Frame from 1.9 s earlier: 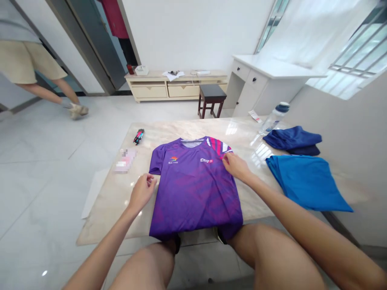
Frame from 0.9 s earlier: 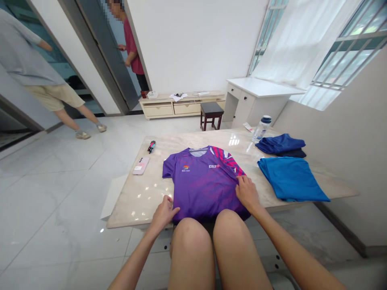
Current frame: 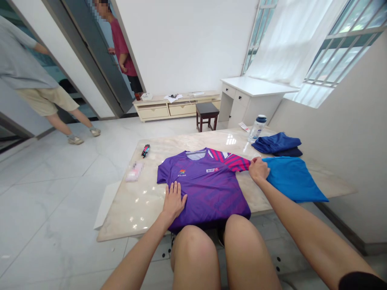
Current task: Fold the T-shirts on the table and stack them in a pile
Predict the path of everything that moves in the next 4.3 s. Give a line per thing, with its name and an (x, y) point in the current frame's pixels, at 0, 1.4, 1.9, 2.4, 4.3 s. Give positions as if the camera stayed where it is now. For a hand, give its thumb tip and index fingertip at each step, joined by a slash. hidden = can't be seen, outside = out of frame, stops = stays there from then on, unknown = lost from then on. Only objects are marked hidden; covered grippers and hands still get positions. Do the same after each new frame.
left hand: (185, 195)/(180, 184) (163, 178)/(162, 178) (180, 176)/(179, 172) (180, 175)/(177, 174) (137, 180)/(137, 180)
right hand: (249, 163)/(250, 162) (207, 195)/(205, 188) unknown

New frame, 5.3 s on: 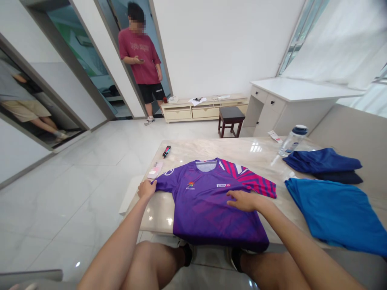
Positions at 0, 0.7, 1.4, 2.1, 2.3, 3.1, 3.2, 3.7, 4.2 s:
left hand: (157, 181)/(153, 182) (149, 176)/(148, 174) (169, 183)/(167, 185) (156, 180)/(156, 180) (154, 181)/(154, 178) (190, 166)/(190, 166) (187, 169)/(187, 169) (179, 178)/(179, 180) (173, 181)/(174, 183)
right hand: (228, 203)/(225, 196) (230, 202)/(227, 196) (224, 202)/(222, 196) (218, 202)/(215, 197) (217, 201)/(215, 194) (264, 188)/(266, 186) (268, 189)/(275, 190) (264, 184)/(264, 186) (214, 176)/(215, 178)

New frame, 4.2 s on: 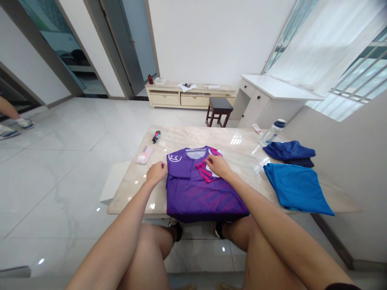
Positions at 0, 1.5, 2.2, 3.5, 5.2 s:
purple T-shirt with pink striped sleeve: (201, 185) (202, 192) (198, 170) (194, 192) (202, 177)
left hand: (165, 166)/(166, 168) (176, 173)/(172, 174) (165, 137)/(167, 137) (170, 193)/(161, 192) (170, 170)/(166, 168)
right hand: (208, 161)/(207, 163) (221, 171)/(226, 174) (235, 134)/(231, 136) (223, 199)/(229, 199) (229, 170)/(233, 172)

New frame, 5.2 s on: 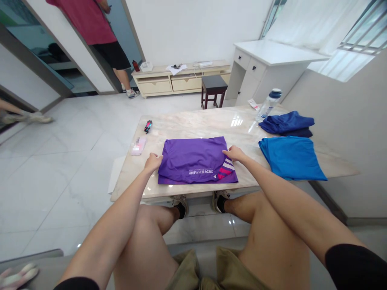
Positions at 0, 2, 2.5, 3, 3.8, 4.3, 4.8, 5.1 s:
purple T-shirt with pink striped sleeve: (196, 160) (191, 162) (199, 163) (193, 164) (188, 166) (189, 163) (189, 165) (185, 165)
left hand: (163, 157)/(159, 156) (232, 161)/(222, 155) (231, 159)/(230, 160) (199, 158)/(202, 156) (177, 169)/(174, 162) (171, 163)/(171, 161) unknown
right hand: (222, 150)/(227, 152) (220, 148)/(220, 152) (228, 147)/(229, 153) (210, 142)/(208, 143) (190, 151)/(189, 153) (183, 176)/(179, 179) (199, 160)/(203, 161) (196, 160)/(199, 160)

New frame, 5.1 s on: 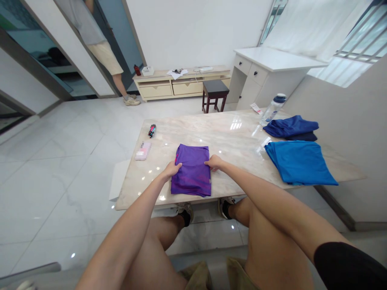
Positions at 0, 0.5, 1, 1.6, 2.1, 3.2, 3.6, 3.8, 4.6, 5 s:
purple T-shirt with pink striped sleeve: (192, 170) (182, 149) (183, 158) (186, 157) (181, 160) (165, 171) (170, 167) (179, 161) (188, 135) (186, 170)
left hand: (185, 164)/(184, 164) (167, 148)/(166, 148) (162, 142)/(160, 151) (168, 149)/(165, 157) (165, 147)/(164, 156) (157, 167)/(153, 169) (156, 158)/(157, 162) (163, 156)/(165, 157) (171, 132)/(165, 126) (176, 175)/(172, 175)
right hand: (202, 165)/(206, 165) (197, 143)/(199, 135) (200, 139)/(199, 141) (200, 143)/(203, 142) (193, 139)/(194, 132) (173, 172)/(179, 170) (177, 152)/(178, 156) (185, 145)/(187, 149) (201, 130)/(200, 128) (205, 172)/(207, 173)

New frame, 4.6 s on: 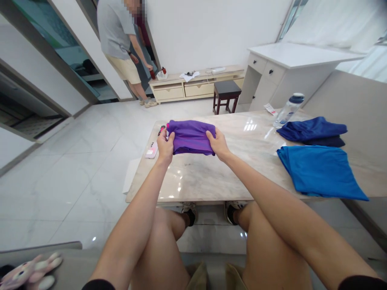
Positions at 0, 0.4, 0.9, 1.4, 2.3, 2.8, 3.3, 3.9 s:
purple T-shirt with pink striped sleeve: (192, 137) (190, 171) (187, 171) (164, 176) stops
left hand: (176, 134)/(171, 128) (180, 175)/(176, 175) (175, 166)/(173, 168) (160, 167)/(158, 160) (164, 161)/(162, 152) (156, 181)/(154, 170) (150, 183)/(154, 177) (193, 215)/(198, 202)
right hand: (205, 133)/(204, 130) (209, 174)/(210, 175) (201, 170)/(203, 166) (185, 178)/(185, 173) (165, 195)/(159, 185) (172, 168)/(171, 159) (187, 162)/(183, 157) (253, 222)/(243, 200)

